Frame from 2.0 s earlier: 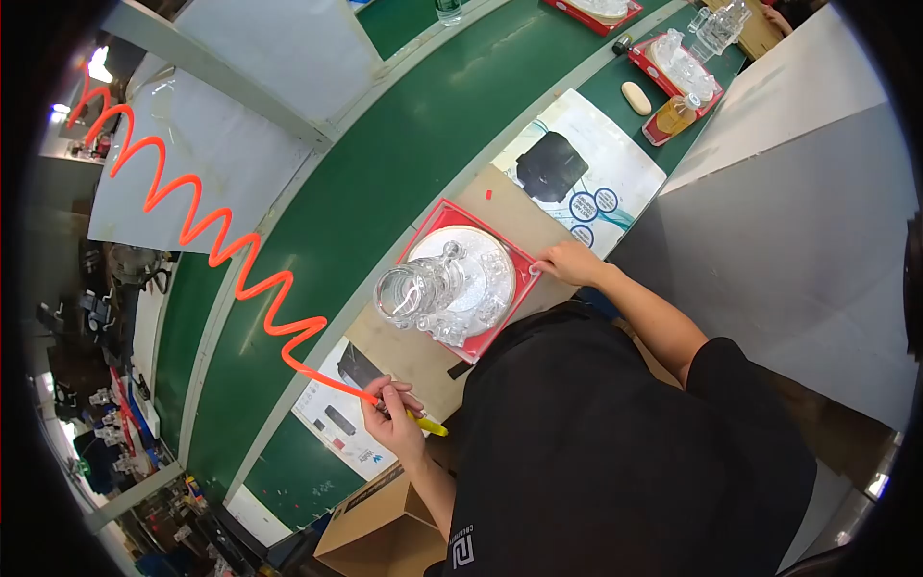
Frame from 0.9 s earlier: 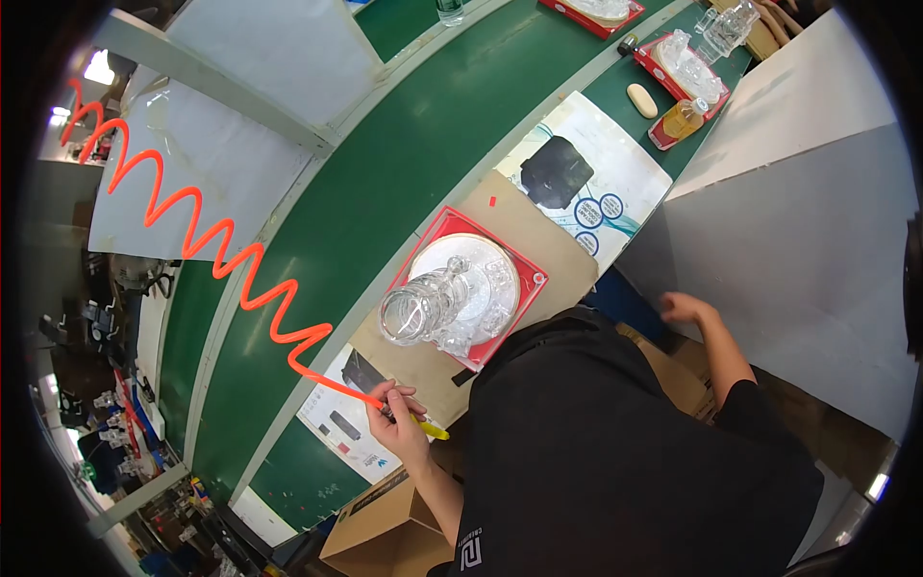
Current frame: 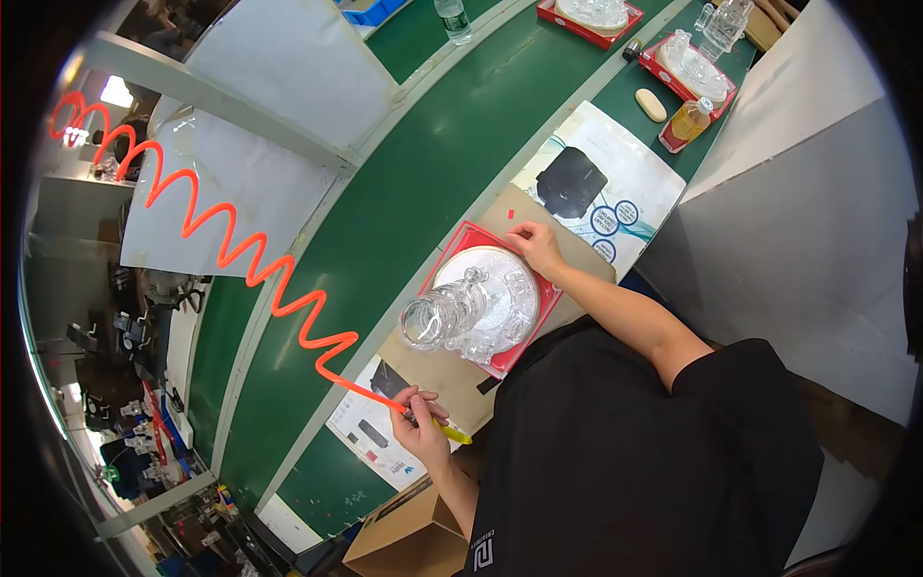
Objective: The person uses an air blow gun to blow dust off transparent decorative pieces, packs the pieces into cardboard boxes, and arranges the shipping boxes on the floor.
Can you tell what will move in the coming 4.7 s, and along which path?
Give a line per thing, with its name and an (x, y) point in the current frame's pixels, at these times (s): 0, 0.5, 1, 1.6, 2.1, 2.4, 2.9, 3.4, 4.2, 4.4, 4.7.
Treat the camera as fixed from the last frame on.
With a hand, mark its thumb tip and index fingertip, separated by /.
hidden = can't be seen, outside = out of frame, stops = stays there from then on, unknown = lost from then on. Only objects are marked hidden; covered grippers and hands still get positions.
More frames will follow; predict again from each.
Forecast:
yellow air blow gun: (448, 430) (449, 423) (456, 393) (405, 436) (403, 449) (402, 457) (402, 458) (435, 398) (514, 336) (528, 196) (517, 230)
clear acrylic nutcracker on red tray: (476, 303) (476, 303) (478, 306) (441, 343) (439, 346) (435, 350) (430, 357) (446, 327) (457, 293) (457, 293) (467, 296)
left hand: (414, 397)/(414, 389) (428, 380)/(399, 366) (449, 325)/(390, 312) (368, 412)/(325, 407) (357, 433)/(318, 428) (351, 452)/(316, 443) (348, 466)/(316, 452) (414, 345)/(361, 338) (460, 373)/(435, 339) (422, 280)/(390, 258) (434, 269)/(417, 247)
right hand: (509, 236)/(509, 235) (521, 243)/(508, 239) (540, 252)/(520, 242) (512, 247)/(496, 220) (493, 276)/(476, 269) (540, 281)/(539, 276) (661, 240)/(658, 223) (571, 284)/(573, 277) (490, 376)/(458, 346) (500, 218)/(491, 201) (472, 239)/(475, 209)

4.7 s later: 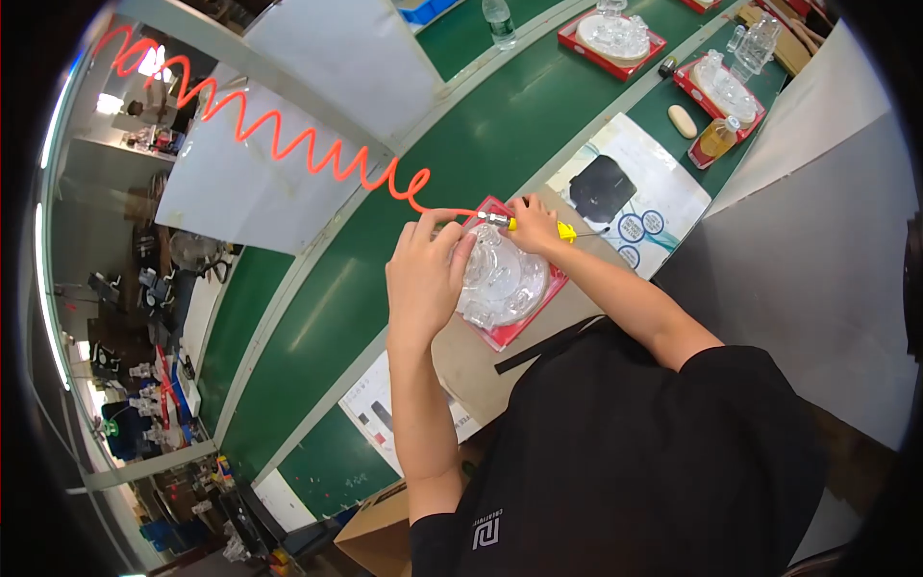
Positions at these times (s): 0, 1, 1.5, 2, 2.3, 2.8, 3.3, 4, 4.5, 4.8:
yellow air blow gun: (548, 228) (539, 233) (480, 163) (530, 239) (526, 290) (528, 286) (549, 286) (509, 223) (572, 262) (618, 269)
clear acrylic nutcracker on red tray: (498, 280) (486, 273) (483, 268) (481, 271) (486, 257) (486, 256) (491, 253) (498, 308) (497, 305) (488, 312)
left hand: (472, 247)/(458, 225) (475, 261)/(440, 227) (474, 220)/(437, 199) (466, 254)/(407, 223) (470, 287)/(452, 275) (467, 299)/(446, 286) (483, 319)/(464, 304) (481, 363)/(470, 349) (484, 363)/(471, 351) (458, 342)/(413, 322)
right hand: (505, 233)/(510, 205) (499, 237)/(503, 206) (402, 3)/(336, 73) (484, 142)/(441, 165) (503, 260)/(493, 256) (507, 246)/(497, 256) (528, 265)/(528, 271) (487, 194)/(486, 203) (545, 232)/(543, 244) (591, 275)/(589, 276)

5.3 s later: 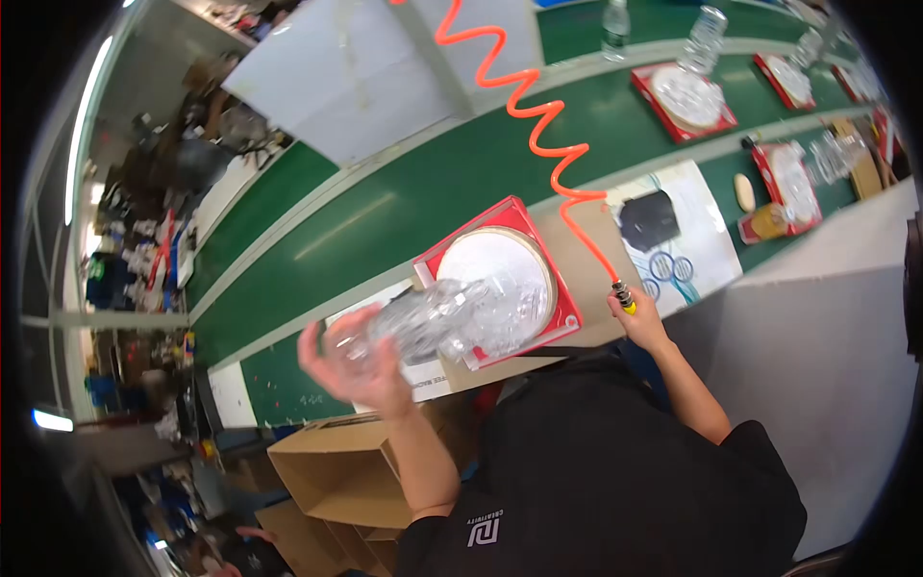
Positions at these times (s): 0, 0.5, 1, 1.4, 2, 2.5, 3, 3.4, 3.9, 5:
yellow air blow gun: (629, 304) (444, 363) (358, 416) (370, 383) (446, 193) (367, 412) (379, 425) stops
clear acrylic nutcracker on red tray: (476, 299) (315, 465) (305, 474) (311, 461) (304, 495) (302, 513) (299, 517) (279, 523) (257, 501) (317, 463)
left hand: (383, 332)/(317, 318) outside outside outside/(248, 576) outside outside outside outside (255, 571)/outside (339, 452)/(332, 462)
right hand: (608, 301)/(617, 303) (407, 365)/(412, 366) (336, 426)/(345, 427) (348, 397)/(351, 395) (417, 192)/(442, 145) (351, 436)/(347, 409) (373, 447)/(367, 422) stops

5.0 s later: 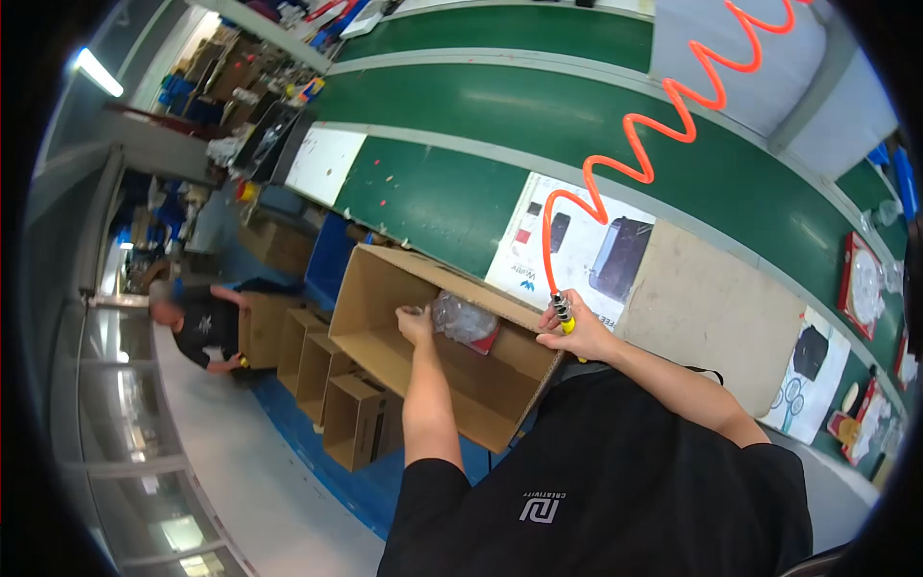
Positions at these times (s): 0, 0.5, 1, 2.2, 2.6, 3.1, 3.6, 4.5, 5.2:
yellow air blow gun: (570, 329) (625, 327) (735, 369) (731, 349) (725, 333) (721, 334) (717, 334) (810, 335) hidden
clear acrylic nutcracker on red tray: (459, 320) (479, 334) stops
clear acrylic nutcracker on red tray: (867, 284) (867, 284) (867, 284) (890, 312) (806, 340) (813, 343) (769, 328) (832, 315) (825, 314)
left hand: (425, 302)/(408, 306) (408, 286)/(402, 299) (580, 259)/(564, 218) (757, 307)/(748, 305) (764, 281)/(755, 268) (754, 288)/(750, 272) (749, 304)/(752, 296) (826, 266)/(824, 272) (847, 291)/(859, 251)
right hand: (540, 339)/(547, 322) (597, 313)/(610, 300) (720, 364)/(724, 346) unknown

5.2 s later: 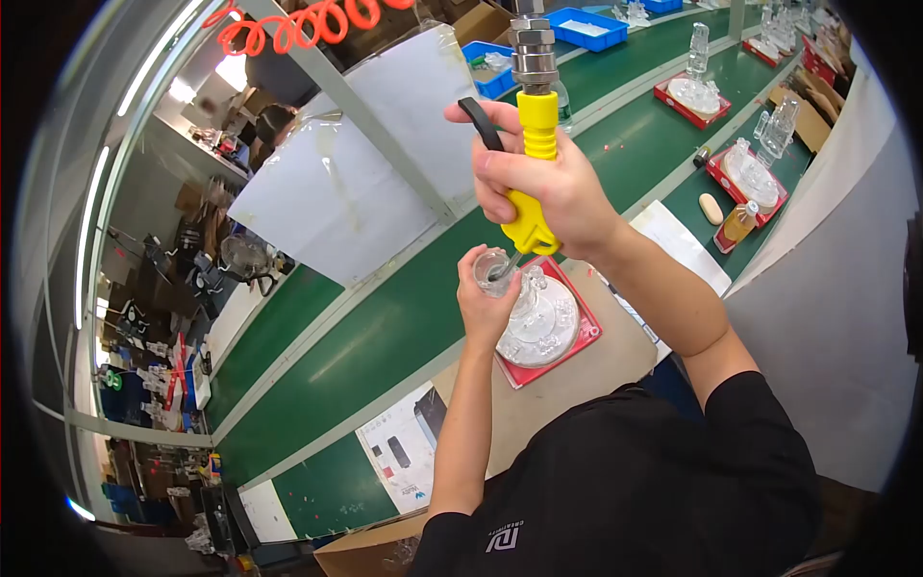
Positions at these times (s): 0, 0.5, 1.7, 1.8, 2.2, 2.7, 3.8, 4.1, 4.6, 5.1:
yellow air blow gun: (535, 188) (585, 236) (562, 314) (564, 312) (558, 318) (561, 334) (617, 323) (613, 280) (523, 267) (672, 357)
clear acrylic nutcracker on red tray: (531, 312) (530, 312) (520, 314) (520, 313) (521, 315) (522, 316) (530, 338) (531, 339) (527, 357) (521, 390)
left hand: (519, 275)/(484, 247) (519, 300)/(483, 266) (517, 341)/(492, 329) (517, 342)/(491, 330) (512, 345)/(491, 332) (520, 380)/(517, 371) (524, 404)/(528, 396) (523, 406)/(528, 397) (524, 414)/(528, 406) (528, 450)/(527, 436)
right hand: (484, 165)/(453, 119) (544, 235)/(532, 196) (542, 303)/(543, 283) (545, 298)/(547, 278) (535, 311)/(534, 289) (540, 329)/(541, 310) (599, 317)/(601, 297) (596, 273)/(600, 256) (508, 267)/(501, 249) (672, 370)/(664, 364)

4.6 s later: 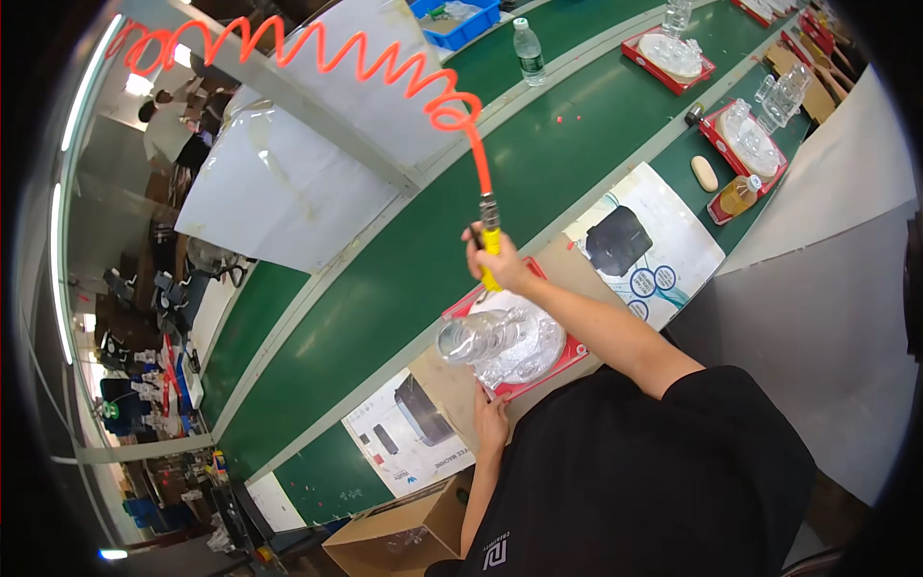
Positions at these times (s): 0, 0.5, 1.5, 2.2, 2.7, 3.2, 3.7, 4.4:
yellow air blow gun: (492, 255) (660, 342) hidden hidden hidden hidden hidden hidden
clear acrylic nutcracker on red tray: (505, 338) (501, 370) (457, 454) (375, 507) (314, 564) outside (430, 553) (435, 524)
open cardboard box: (397, 538) (397, 538) (397, 538) (397, 538) (397, 538) (397, 538) (397, 538) (414, 544)
left hand: (505, 401)/(509, 393) (512, 437)/(509, 423) (482, 545)/(476, 536) outside outside outside outside outside
right hand: (474, 257)/(465, 236) (659, 358)/(651, 349) (435, 445)/(406, 409) (336, 488)/(312, 476) (222, 536)/(203, 526) outside/(295, 571) (423, 570)/(404, 565) (406, 545)/(409, 529)

